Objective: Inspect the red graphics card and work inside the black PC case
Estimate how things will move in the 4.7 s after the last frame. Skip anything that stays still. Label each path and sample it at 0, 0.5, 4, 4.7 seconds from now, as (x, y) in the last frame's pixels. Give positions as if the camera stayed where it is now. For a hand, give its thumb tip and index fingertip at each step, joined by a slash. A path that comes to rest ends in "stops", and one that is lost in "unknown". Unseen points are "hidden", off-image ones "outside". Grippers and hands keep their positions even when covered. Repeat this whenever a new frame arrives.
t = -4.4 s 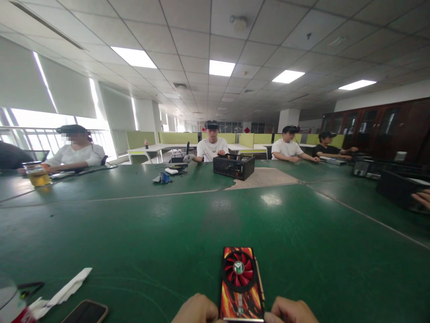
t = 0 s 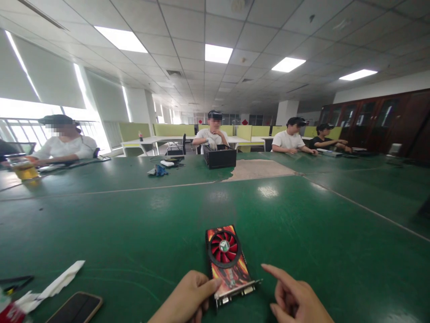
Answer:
red graphics card: (228, 263) (229, 263) (142, 224) (142, 224)
left hand: (224, 277)/(208, 305) (224, 273)/(207, 307) (250, 237)/(251, 231) (255, 231)/(253, 234)
right hand: (278, 312)/(260, 269) (274, 310)/(259, 274) (270, 238)/(265, 234) (270, 242)/(263, 233)

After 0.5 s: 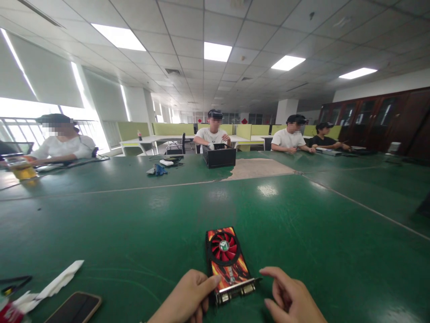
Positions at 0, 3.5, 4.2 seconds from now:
red graphics card: (228, 262) (141, 224) (141, 224)
left hand: (223, 272)/(207, 306) (250, 236)/(250, 230) (254, 230)/(252, 233)
right hand: (273, 309)/(258, 273) (269, 237)/(265, 233) (270, 241)/(263, 232)

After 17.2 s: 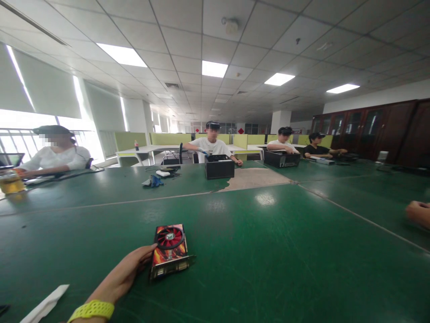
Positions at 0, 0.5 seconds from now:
right hand: (374, 207)/(364, 239) (308, 295)/outside

